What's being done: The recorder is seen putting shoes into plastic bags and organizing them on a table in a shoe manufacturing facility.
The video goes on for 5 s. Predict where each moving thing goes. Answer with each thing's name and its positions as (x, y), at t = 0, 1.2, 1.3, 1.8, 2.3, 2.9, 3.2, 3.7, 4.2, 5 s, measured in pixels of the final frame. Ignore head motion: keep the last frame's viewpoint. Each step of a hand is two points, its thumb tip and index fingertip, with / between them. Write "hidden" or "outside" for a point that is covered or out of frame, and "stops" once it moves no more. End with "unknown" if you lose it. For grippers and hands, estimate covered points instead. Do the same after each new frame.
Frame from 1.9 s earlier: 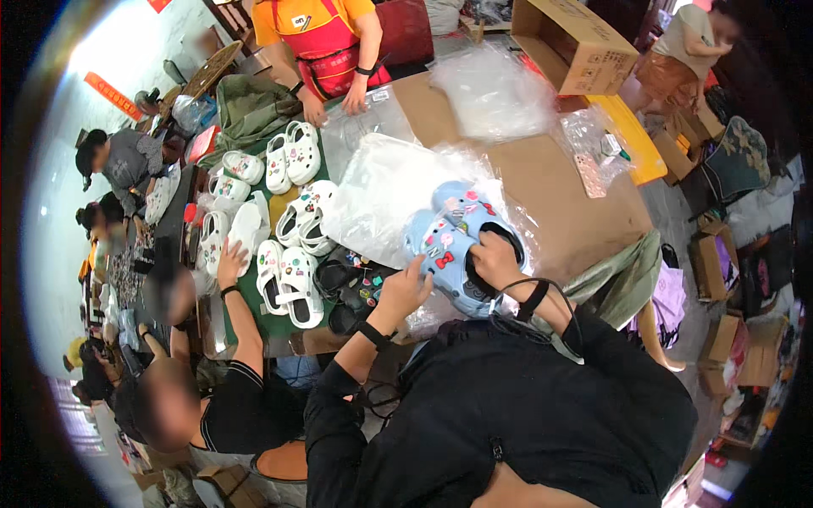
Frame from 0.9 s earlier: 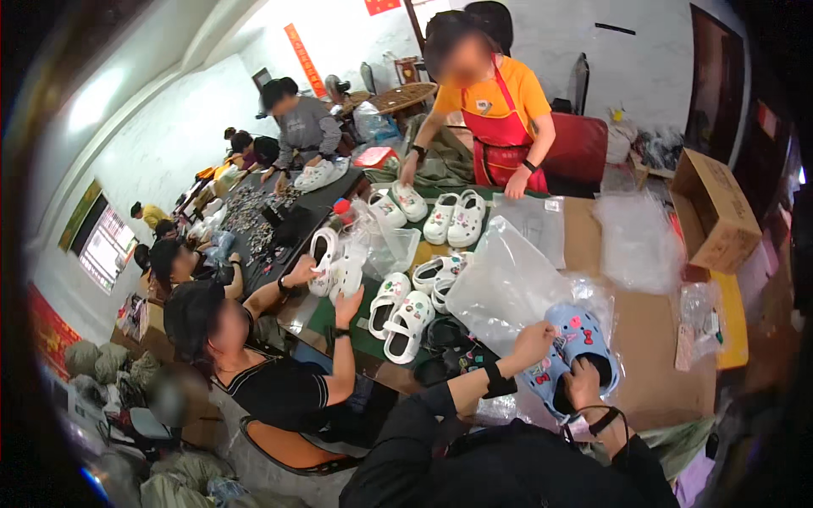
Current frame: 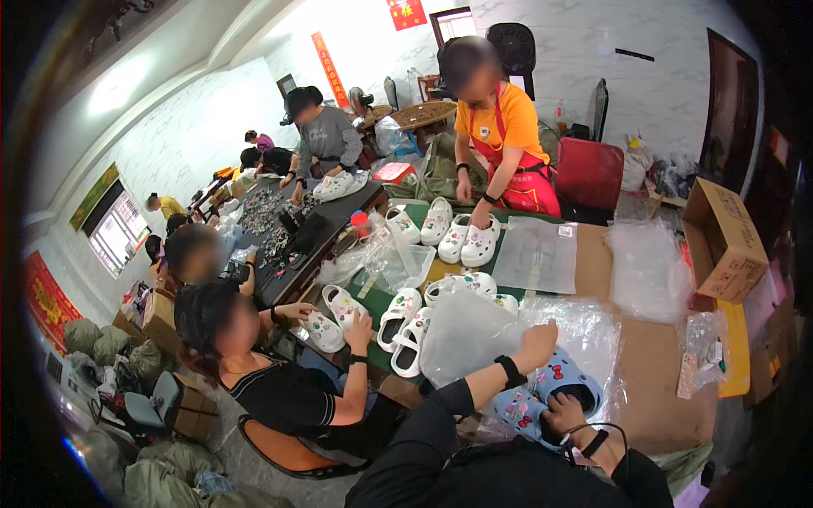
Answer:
pair of light blue clogs with charms: (549, 400) (564, 357) (565, 360) (560, 370) (562, 364) (542, 380) (537, 383) (541, 374) (570, 303) (588, 349)
frosted plastic shoe bag: (470, 338) (548, 273) (551, 282) (541, 307) (558, 314) (549, 336) (543, 335) (546, 339) (569, 305) (584, 353)
left hand: (550, 343)/(549, 330) (539, 323)/(502, 297) (536, 326)/(506, 309) (551, 362)/(520, 336) (538, 362)/(535, 347) (523, 362)/(529, 364) (511, 373)/(520, 380) (503, 372)/(508, 375) (503, 287)/(507, 299) (592, 373)/(584, 380)
right hand: (548, 418)/(549, 413) (579, 376)/(576, 372) (578, 376)/(578, 377) (578, 380)/(577, 380) (565, 377)/(570, 364) (583, 400)/(592, 386) (569, 397)/(578, 396) (579, 378)/(579, 386) (646, 293)/(637, 302) (624, 373)/(595, 381)

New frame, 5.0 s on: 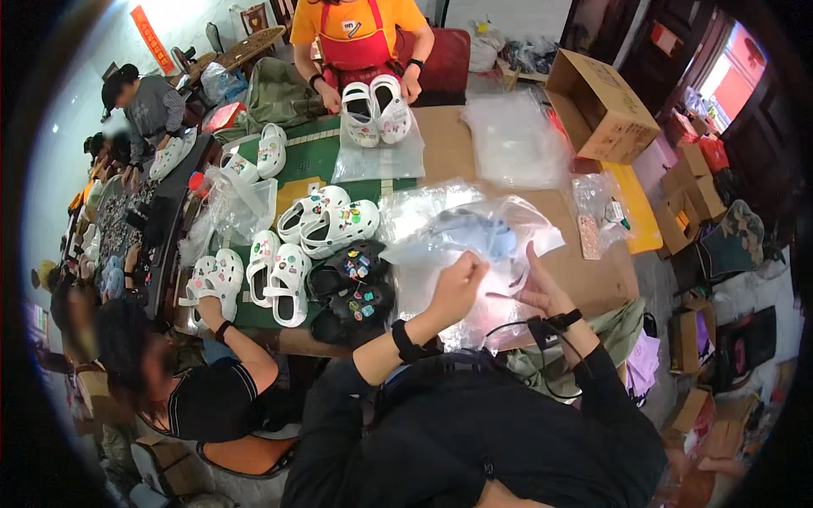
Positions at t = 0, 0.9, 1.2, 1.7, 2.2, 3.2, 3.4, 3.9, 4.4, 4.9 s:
pair of light blue clogs with charms: (470, 236) (467, 267) (468, 265) (472, 249) (466, 245) (455, 207) (451, 192) (453, 150) (439, 154) (440, 151)
frosted plastic shoe bag: (467, 241) (472, 272) (474, 270) (477, 256) (471, 253) (461, 214) (457, 198) (460, 152) (446, 149) (448, 148)
left hand: (483, 263)/(478, 272) (512, 331)/(507, 330) (494, 326)/(490, 325) (430, 334)/(440, 322) (430, 334)/(441, 324) (434, 329)/(432, 313) (437, 329)/(428, 310) (434, 336)/(437, 332) (438, 340)/(438, 328) (440, 333)/(438, 329)
right hand: (521, 252)/(491, 266) (496, 280)/(488, 288) (502, 284)/(488, 288) (510, 276)/(501, 276) (506, 276)/(498, 278) (484, 232)/(479, 237) (477, 213)/(471, 217) (483, 161)/(482, 165) (471, 133)/(471, 125) (477, 166)/(479, 150)

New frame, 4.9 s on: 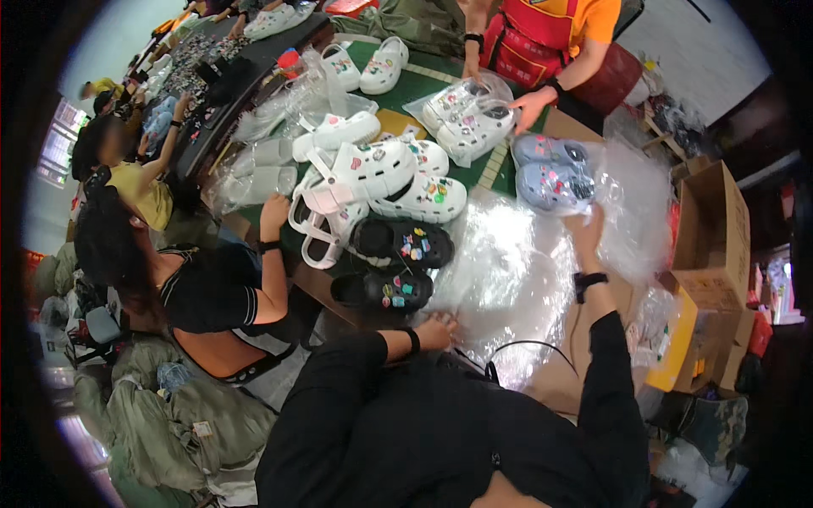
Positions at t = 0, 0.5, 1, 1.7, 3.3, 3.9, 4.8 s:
left hand: (448, 344)/(449, 337) (437, 341)/(456, 335) (392, 262)/(376, 237) (390, 275)/(395, 243) (367, 266)/(360, 246) (331, 429)/(334, 430) (329, 429)/(334, 432)
right hand: (580, 215)/(592, 201) (477, 333)/(476, 314) (463, 340)/(465, 321) (455, 337)/(460, 333) (493, 340)/(493, 324) (489, 343)/(485, 327) (464, 308)/(459, 293)

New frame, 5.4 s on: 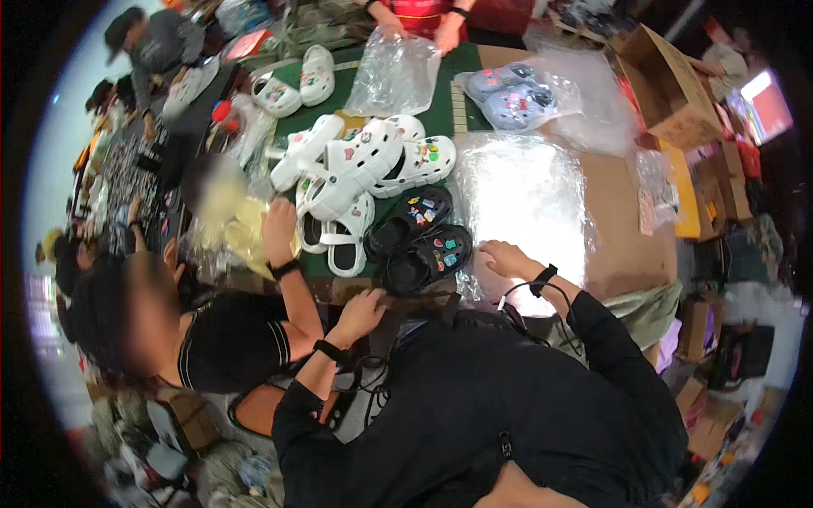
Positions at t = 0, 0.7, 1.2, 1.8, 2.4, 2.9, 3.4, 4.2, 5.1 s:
left hand: (382, 308)/(382, 293) (470, 286)/(494, 273) (479, 284)/(490, 266) (507, 289)/(509, 273) (653, 311)/(665, 274) unknown
right hand: (489, 264)/(482, 250) (553, 258)/(575, 237) (560, 240)/(574, 219) unknown

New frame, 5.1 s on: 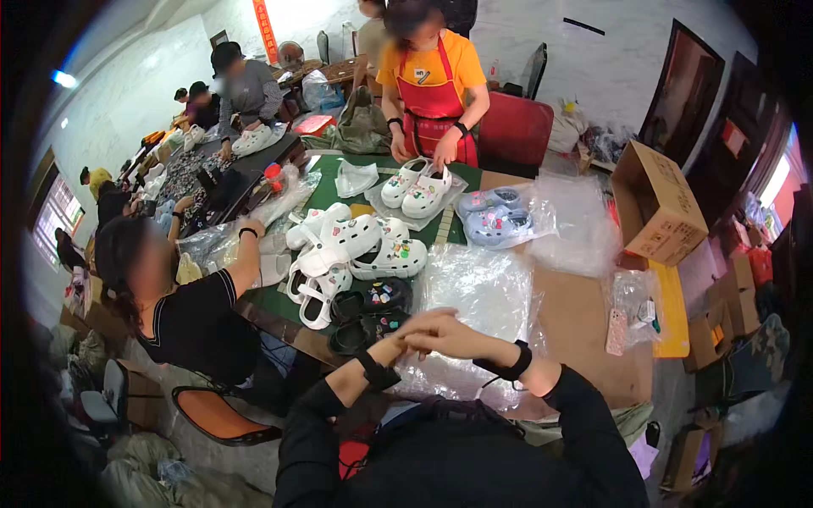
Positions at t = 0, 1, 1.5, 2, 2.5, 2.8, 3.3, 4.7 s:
frosted plastic shoe bag: (356, 178) (356, 178) (356, 178) (356, 178) (356, 178) (356, 178) (356, 178) (308, 154)
left hand: (447, 338)/(451, 324) (422, 354)/(419, 327) (381, 347)/(370, 318) (377, 324)/(373, 303) (389, 344)/(393, 324) (374, 316)/(373, 299) (369, 338)/(367, 312) (359, 331)/(359, 325)
right hand: (408, 340)/(403, 340) (456, 314)/(456, 305) (454, 356)/(455, 334) (452, 354)/(455, 336) (451, 348)/(453, 332) (439, 337)/(442, 323) (401, 235)/(402, 216) (334, 154)/(333, 149)

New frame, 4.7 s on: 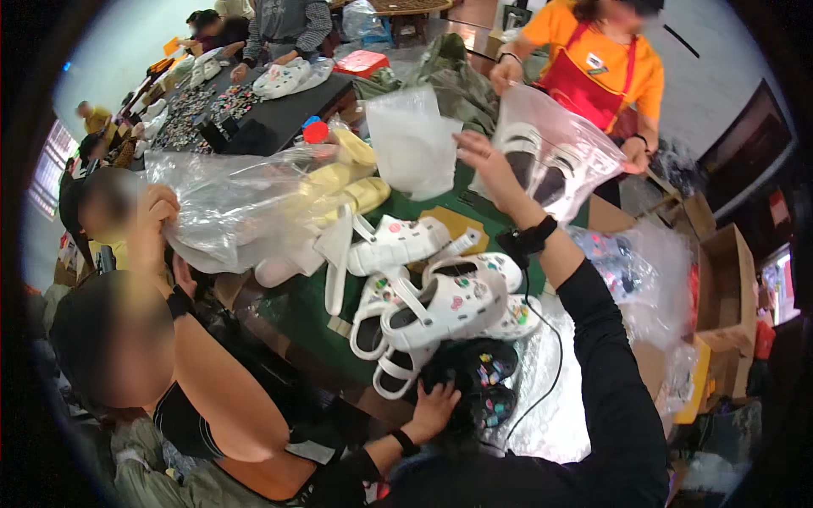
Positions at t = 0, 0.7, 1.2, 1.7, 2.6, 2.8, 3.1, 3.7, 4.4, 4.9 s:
frosted plastic shoe bag: (413, 142) (599, 292) (640, 338) (556, 368) (569, 370) (571, 373) (570, 383) stops
green woven sack: (629, 505) (629, 505) (629, 505) (629, 505) (629, 505) (629, 505) (629, 505) (581, 492) (613, 493) (613, 493)
left hand: (452, 404)/(449, 394) (583, 375)/(600, 351) (609, 391)/(618, 372) (535, 365)/(535, 360) (578, 373)/(576, 387) (549, 362)/(544, 362) (536, 376)/(555, 356) (528, 429)/(544, 418) (509, 442)/(526, 432) (520, 427)/(537, 416)
right hand: (461, 156)/(454, 141) (621, 469)/(653, 407) (644, 405)/(674, 381) (604, 409)/(599, 407) (565, 402)/(561, 402) (581, 410)/(580, 408) (608, 461)/(608, 460) outside (603, 460)/(603, 457) (550, 429)/(551, 416)

